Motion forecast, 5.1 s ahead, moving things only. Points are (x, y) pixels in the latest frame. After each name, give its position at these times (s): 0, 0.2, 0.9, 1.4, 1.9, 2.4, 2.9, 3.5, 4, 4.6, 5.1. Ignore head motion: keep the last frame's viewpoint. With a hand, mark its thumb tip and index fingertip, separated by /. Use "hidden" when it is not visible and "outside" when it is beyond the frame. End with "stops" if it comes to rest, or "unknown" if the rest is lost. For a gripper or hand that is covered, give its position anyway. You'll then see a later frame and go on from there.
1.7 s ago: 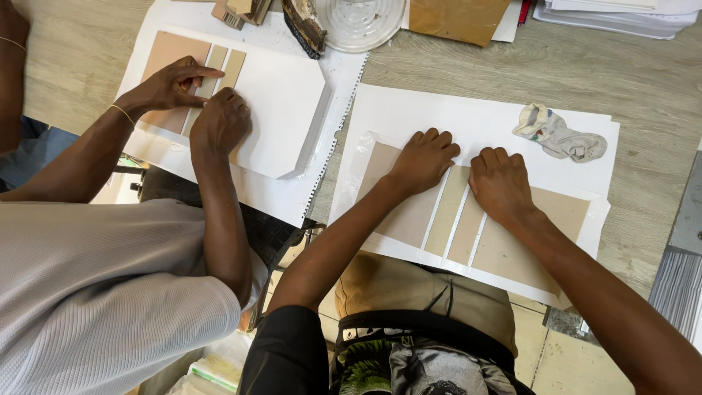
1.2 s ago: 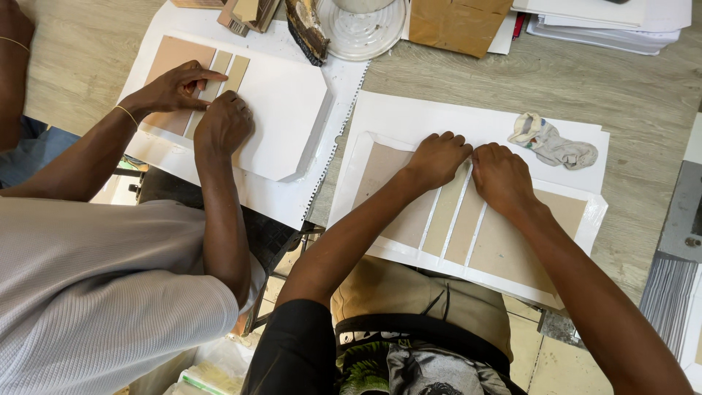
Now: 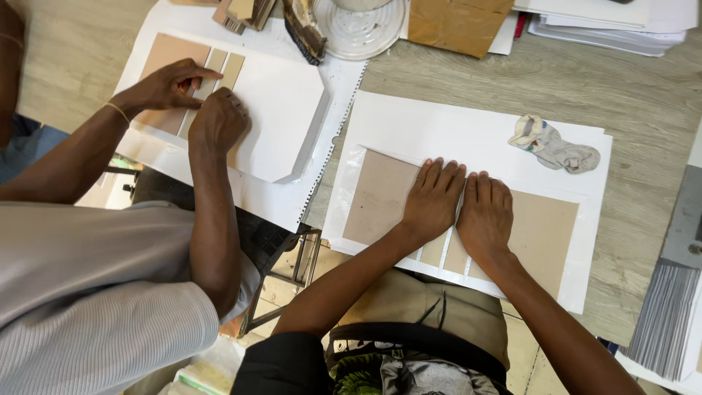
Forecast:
white book cover with tan cardboard panels: (458, 223) (458, 224) (459, 225) (453, 227) (451, 227) (456, 222) (454, 227) (478, 237) (488, 261) (505, 266) (528, 249)
crumpled grey-white rag: (554, 147) (554, 147) (525, 184) (421, 167) (375, 145) (573, 188) (589, 145) stops
left hand: (454, 199)/(463, 175) (454, 200)/(464, 175) (428, 197)/(405, 162) (404, 186)/(385, 171) (381, 200)/(388, 180) (381, 195)/(389, 184) (377, 193)/(384, 184) (367, 167)/(359, 153) (377, 196)/(381, 192) (388, 211)/(391, 203) (343, 275)/(389, 217)
right hand: (471, 207)/(473, 183) (472, 201)/(471, 181) (522, 197)/(522, 189) (433, 181)/(433, 174) (388, 154)/(392, 158) (566, 204)/(570, 199) (489, 126)/(498, 133) (416, 177)/(410, 181) (403, 198)/(399, 204) (411, 215)/(408, 222) (530, 103)/(527, 107)

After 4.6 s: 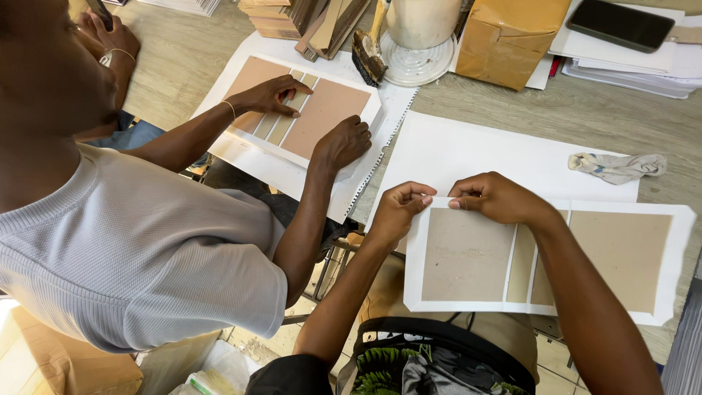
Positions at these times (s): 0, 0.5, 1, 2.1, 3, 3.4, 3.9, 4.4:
white book cover with tan cardboard panels: (537, 258) (561, 212) (530, 250) (494, 258) (452, 226) (451, 227) (452, 223) (449, 221)
crumpled grey-white rag: (616, 167) (616, 167) (616, 167) (616, 167) (616, 167) (616, 167) (593, 204) (552, 147)
left hand: (432, 205)/(435, 200) (408, 221)/(443, 190) (620, 182)/(639, 177) (641, 173)/(628, 193) (511, 177)/(533, 151) (539, 219)/(555, 198) (535, 211)/(541, 190) (529, 188)/(518, 168)
right hand: (453, 209)/(449, 216) (563, 102)/(560, 107) unknown

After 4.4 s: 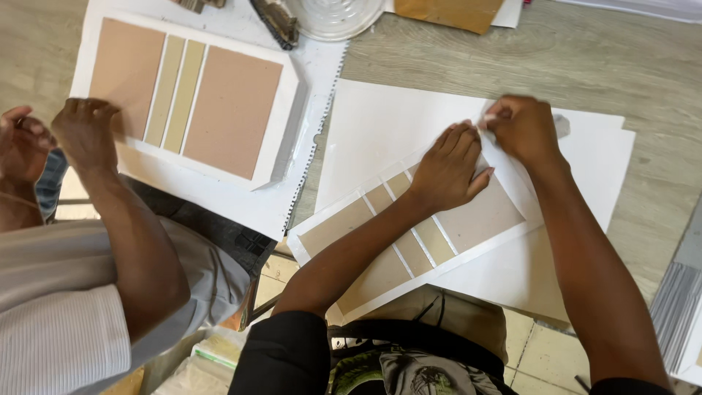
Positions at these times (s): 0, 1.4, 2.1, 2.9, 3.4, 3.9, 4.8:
white book cover with tan cardboard panels: (404, 222) (405, 228) (416, 232) (504, 394) outside outside (369, 355)
crumpled grey-white rag: (526, 123) (585, 185) (659, 274) stops
left hand: (497, 174)/(484, 146) (293, 230)/(287, 220) (301, 255)/(308, 257) (403, 301)/(405, 302) (444, 334)/(468, 316) (359, 326)/(370, 314) (483, 372)/(477, 352)
right hand: (484, 126)/(487, 127) (574, 160)/(574, 163) (322, 252)/(312, 232) (428, 307)/(423, 308) (456, 344)/(459, 351) outside (519, 356)/(501, 354)

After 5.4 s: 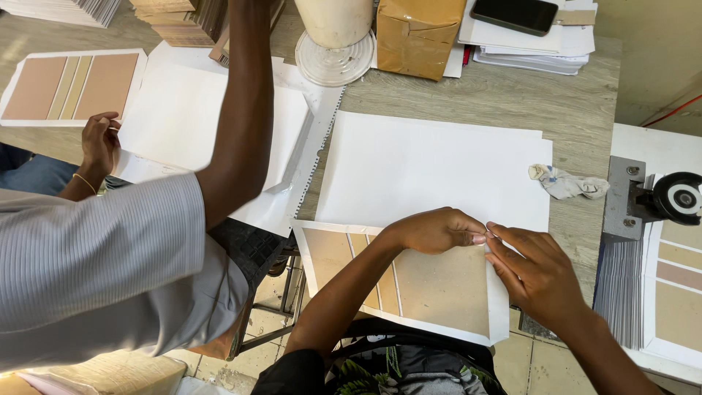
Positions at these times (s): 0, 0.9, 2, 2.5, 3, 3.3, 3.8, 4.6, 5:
white book cover with tan cardboard panels: (384, 280) (431, 236) (409, 229) (404, 222) (413, 225) (410, 227) (409, 226) (383, 229) (375, 232)
crumpled grey-white rag: (568, 183) (568, 183) (568, 183) (492, 131) (465, 132) (407, 114) (441, 138) (484, 232) (530, 204)
left hand: (485, 244)/(490, 257) (437, 116)/(424, 138) (461, 187)/(474, 166) (459, 186)/(461, 163) (431, 171)/(420, 147) (415, 166)/(417, 157) (401, 164)/(411, 160) (409, 163)/(414, 163) (302, 250)/(295, 240)
right hand: (491, 264)/(489, 248) (590, 215)/(547, 214) (464, 191)/(473, 171) (486, 150)/(484, 153) (458, 168)/(459, 162) (413, 138)/(413, 140) (448, 156)/(452, 160) (476, 262)/(474, 263) (540, 214)/(540, 211)

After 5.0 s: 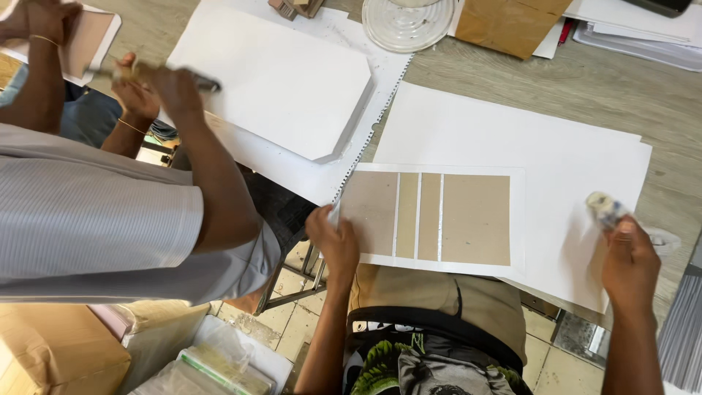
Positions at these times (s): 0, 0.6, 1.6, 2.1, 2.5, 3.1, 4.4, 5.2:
white book cover with tan cardboard panels: (422, 217) (464, 226) (474, 208) stops
crumpled grey-white rag: (616, 217) (643, 228) (484, 239) (494, 153) (467, 275) (464, 156) (437, 267) (466, 143)
left hand: (344, 226)/(337, 213) (358, 260)/(360, 251) (429, 202)/(412, 179) stops
right hand: (622, 229)/(619, 224) (577, 255)/(572, 259) (489, 259)/(494, 260) (506, 170)/(507, 172) (479, 286)/(482, 290) (477, 157)/(482, 161) (449, 275)/(449, 278) (477, 159)/(478, 160)

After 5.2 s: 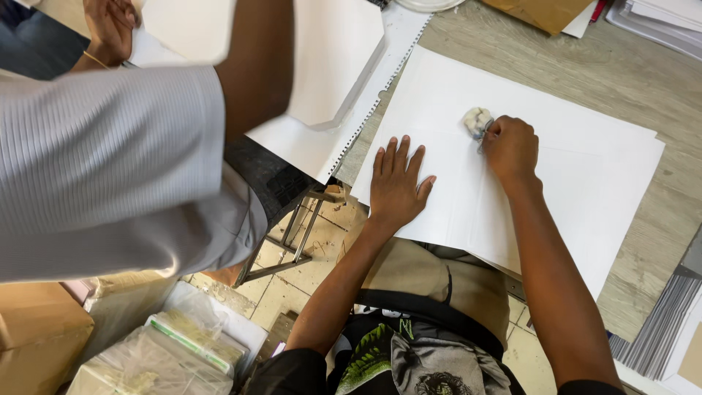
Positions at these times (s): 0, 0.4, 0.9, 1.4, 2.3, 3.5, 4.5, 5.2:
white book cover with tan cardboard panels: (477, 195) (477, 195) (477, 195) (477, 195) (488, 257) outside outside outside
crumpled grey-white rag: (479, 124) (450, 269) (494, 205) (584, 96) (596, 103) stops
left hand: (436, 183)/(423, 156) (438, 183)/(422, 156) (440, 184)/(423, 157) (425, 181)/(407, 147) (375, 230)/(368, 241) (460, 218)/(473, 216) stops
right hand: (490, 142)/(491, 143) (462, 279)/(465, 288) (503, 218)/(509, 221) (617, 110)/(609, 112) (612, 274)/(610, 265) outside outside outside

